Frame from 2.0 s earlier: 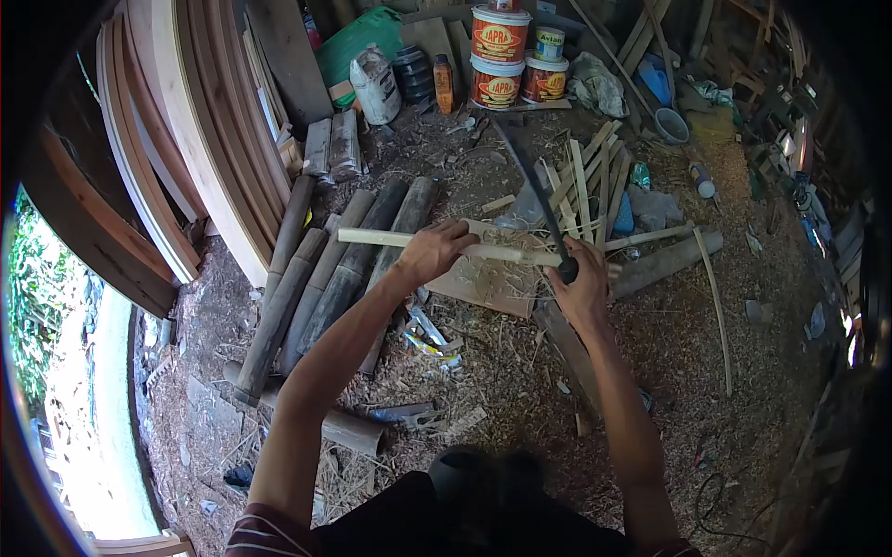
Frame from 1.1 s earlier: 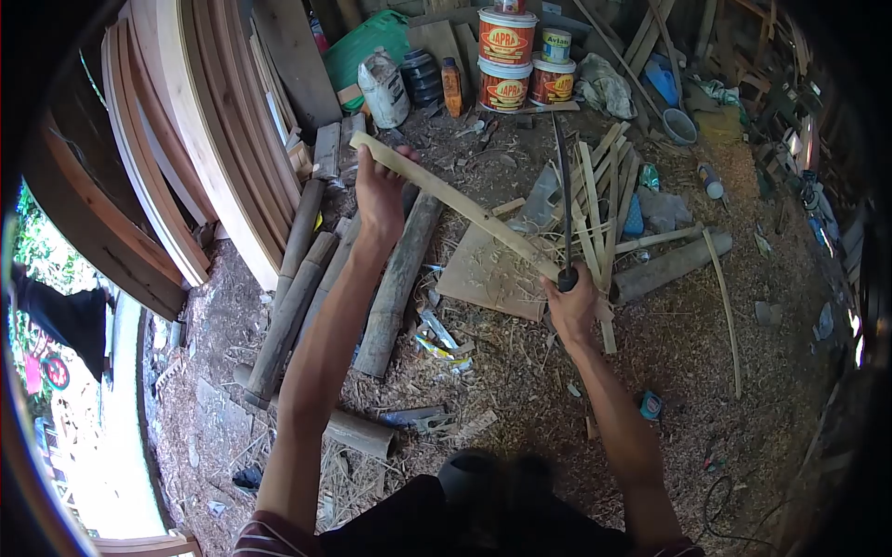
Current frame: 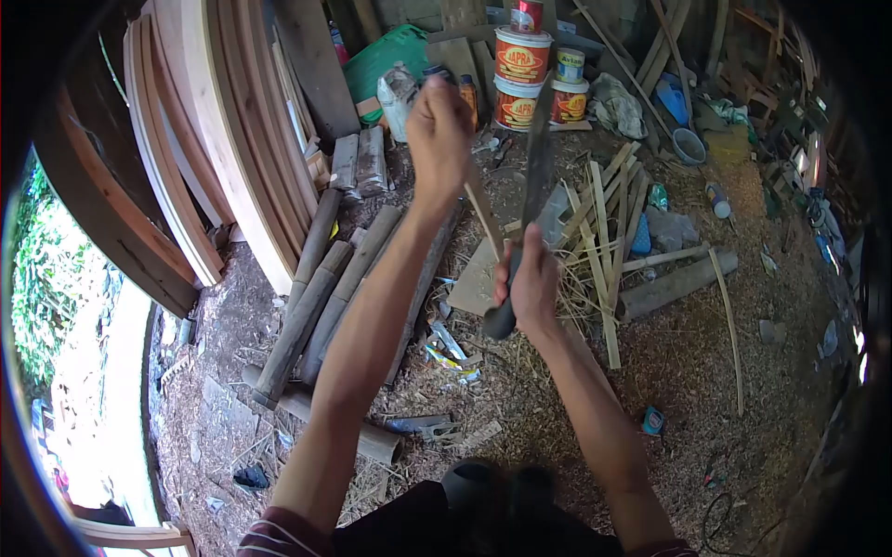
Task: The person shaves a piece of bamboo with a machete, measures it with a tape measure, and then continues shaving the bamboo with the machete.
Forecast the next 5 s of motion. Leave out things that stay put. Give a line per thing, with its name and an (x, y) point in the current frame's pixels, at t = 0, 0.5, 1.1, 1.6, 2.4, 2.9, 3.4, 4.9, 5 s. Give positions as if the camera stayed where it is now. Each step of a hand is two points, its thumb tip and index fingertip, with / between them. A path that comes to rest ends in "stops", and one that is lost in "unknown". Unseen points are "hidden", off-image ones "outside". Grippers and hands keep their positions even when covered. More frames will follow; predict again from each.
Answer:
pale bamboo strip: (472, 192) (449, 186) (445, 176) (456, 187) (464, 190) (455, 189) (463, 193) (446, 192) (445, 188)
black-handled machete: (531, 209) (494, 241) (490, 240) (502, 269) (525, 305) (526, 311) (528, 304) (513, 250) (522, 238)
left hand: (436, 78)/(456, 112) (399, 85)/(416, 122) (391, 78)/(407, 112) (392, 80)/(407, 109) (397, 76)/(410, 104) (378, 84)/(400, 96) (404, 81)/(415, 93) (387, 88)/(408, 116) (392, 86)/(411, 114)
right hand: (531, 227)/(506, 262) (505, 251)/(493, 288) (498, 258)/(495, 297) (503, 285)/(503, 320) (526, 317)/(524, 349) (530, 323)/(529, 351) (537, 315)/(536, 345) (522, 258)/(516, 291) (524, 260)/(516, 294)

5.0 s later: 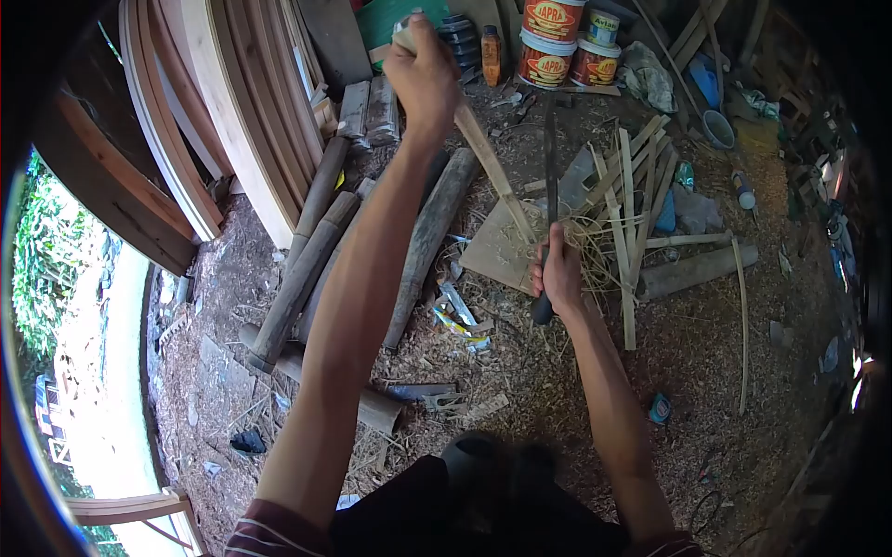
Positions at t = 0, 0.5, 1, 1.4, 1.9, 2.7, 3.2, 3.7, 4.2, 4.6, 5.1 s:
pale bamboo strip: (475, 138) (480, 135) (482, 134) (493, 133) (494, 134) (489, 139) (476, 138) (476, 141) (467, 138) (471, 138) (476, 137)
black-handled machete: (552, 202) (537, 240) (557, 251) (541, 242) (548, 225) (551, 238) (544, 268) (543, 273) (542, 280) (526, 242) (552, 215)
left hand: (417, 16)/(439, 49) (426, 13)/(447, 47) (429, 9)/(447, 40) outside/(464, 33) (449, 4)/(462, 36) (441, 10)/(457, 41) (419, 16)/(436, 42) (419, 18)/(434, 42) (399, 22)/(416, 48) (403, 27)/(406, 60) (417, 23)/(417, 53)
right hand: (552, 227)/(540, 263) (544, 247)/(539, 285) (564, 263)/(556, 294) (550, 254)/(545, 288) (556, 240)/(547, 280) (556, 258)/(548, 290) (553, 277)/(545, 308) (548, 287)/(546, 320) (545, 297)/(542, 328) (532, 255)/(531, 293) (558, 237)/(544, 276)

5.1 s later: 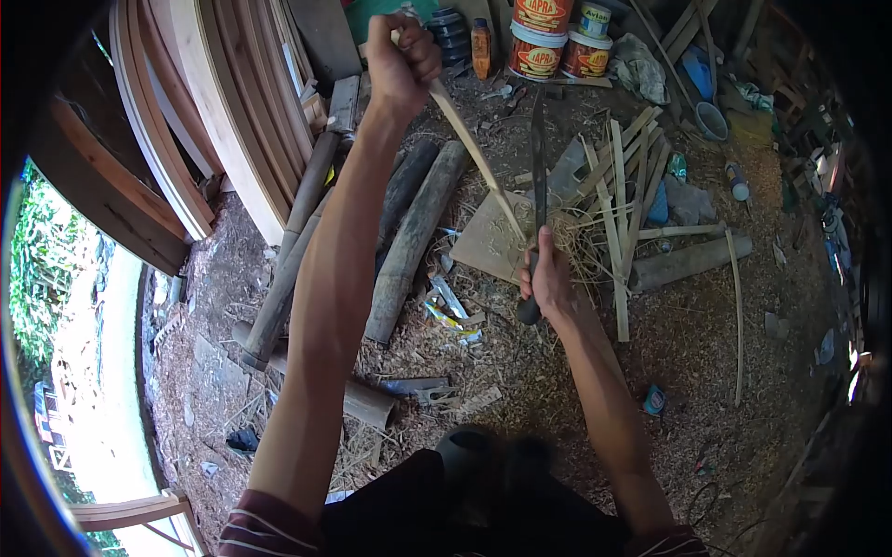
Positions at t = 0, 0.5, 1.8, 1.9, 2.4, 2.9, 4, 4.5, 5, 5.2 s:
pale bamboo strip: (461, 128) (479, 125) (457, 140) (457, 137) (467, 140) (469, 136) (454, 153) (476, 154) stops
black-handled machete: (541, 206) (527, 225) (526, 258) (528, 264) (518, 232) (528, 243) (544, 238) (527, 258) (536, 266) (520, 237)
left hand: (400, 15)/(401, 45) outside/(430, 32) (392, 24)/(412, 65) (399, 21)/(413, 56) (404, 21)/(426, 57) (427, 26)/(427, 65) (397, 33)/(410, 65) (414, 30)/(439, 59) (410, 33)/(423, 73) (424, 29)/(435, 70)
right hand: (547, 228)/(533, 267) (540, 235)/(527, 272) (528, 273)/(529, 307) (526, 283)/(526, 315) (520, 242)/(520, 283) (535, 259)/(532, 297) (547, 250)/(541, 286) (531, 260)/(527, 297) (543, 271)/(539, 308) (523, 253)/(518, 292)

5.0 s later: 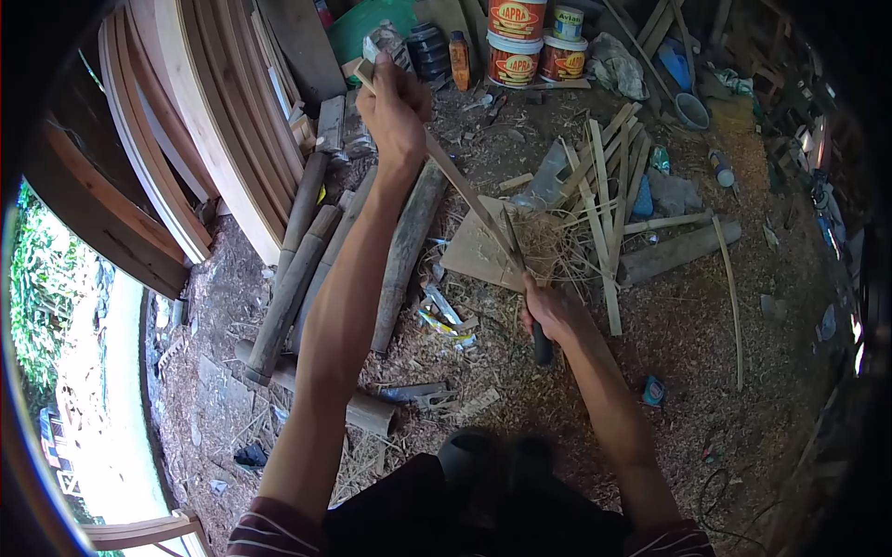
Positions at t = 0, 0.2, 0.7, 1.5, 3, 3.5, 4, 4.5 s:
pale bamboo strip: (446, 164) (449, 162) (439, 165) (462, 154) (471, 141) (458, 141) stops
black-handled machete: (521, 267) (502, 240) (519, 233) (528, 265) (525, 236) (516, 228) (536, 256) (525, 247)
left hand: (379, 58)/(394, 94) (390, 53)/(404, 90) (362, 65)/(377, 97) (405, 42)/(410, 80) (423, 20)/(433, 51) (408, 30)/(417, 57) (396, 32)/(403, 60) (407, 22)/(421, 56)
right hand: (529, 271)/(527, 307) (506, 255)/(504, 292) (528, 243)/(524, 278) (534, 269)/(532, 302) (534, 247)/(530, 279) (524, 237)/(523, 272) (545, 268)/(543, 298) (535, 262)/(533, 298)

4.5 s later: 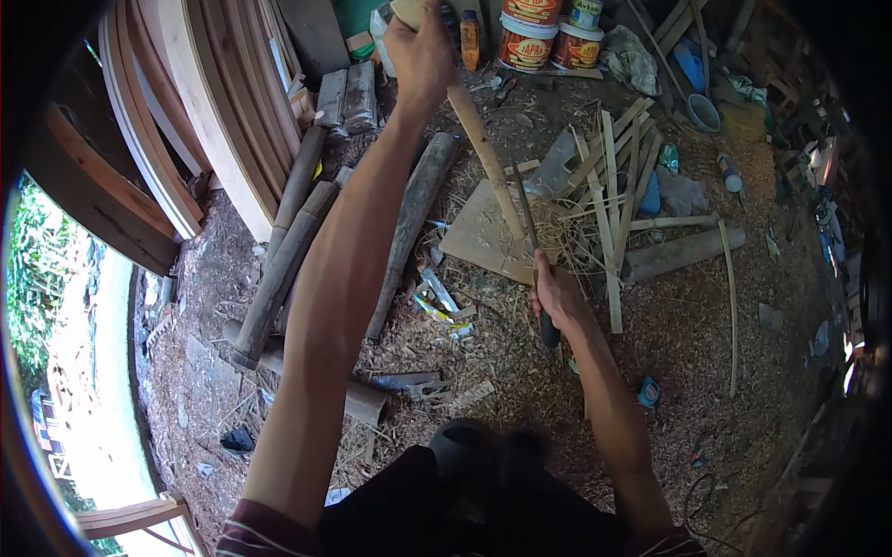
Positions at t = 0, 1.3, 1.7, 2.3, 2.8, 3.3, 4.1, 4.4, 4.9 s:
pale bamboo strip: (471, 123) (457, 124) (455, 128) (458, 128) (458, 128) (448, 128) (437, 142) (451, 142) (464, 143)
black-handled machete: (532, 237) (535, 239) (543, 243) (534, 254) (543, 249) (541, 262) (541, 260) (521, 263) (528, 272)
left hand: outside/(440, 25) outside/(421, 27) outside/(409, 30) outside/(413, 31) outside/(413, 27) (387, 4)/(403, 34) (365, 23)/(371, 57) (381, 20)/(403, 53) (396, 15)/(414, 47)
right hand: (543, 253)/(537, 291) (543, 268)/(541, 296) (552, 270)/(545, 293) (546, 271)/(547, 304) (551, 269)/(544, 291) (550, 275)/(546, 299) (552, 277)/(549, 299) (533, 274)/(527, 301) (533, 283)/(529, 316)

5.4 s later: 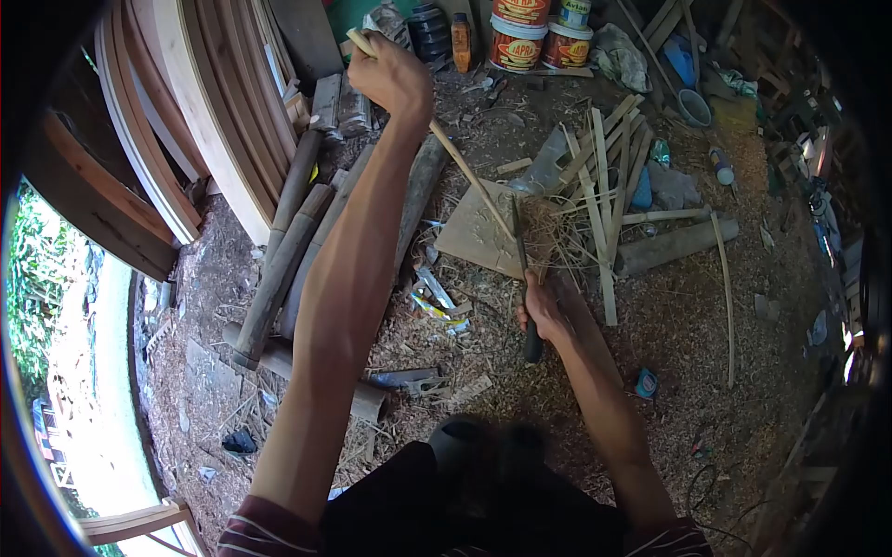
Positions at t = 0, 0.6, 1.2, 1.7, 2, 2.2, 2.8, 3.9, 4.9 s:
black-handled machete: (523, 259) (521, 258) (529, 270) (520, 234) (524, 246) (527, 250) (529, 261) (527, 263) (498, 217)
left hand: (374, 32)/(390, 51) (363, 40)/(377, 49) (329, 38)/(353, 50) (368, 19)/(407, 44) (350, 27)/(393, 49) (345, 29)/(388, 51) (346, 28)/(385, 50) (321, 44)/(361, 61) (366, 20)/(417, 39)
right hand: (529, 273)/(525, 303) (529, 266)/(529, 301) (538, 285)/(533, 316) (528, 239)/(524, 273) (531, 259)/(528, 291) (537, 261)/(534, 293) (535, 269)/(526, 295) (528, 267)/(522, 302) (495, 225)/(486, 257)

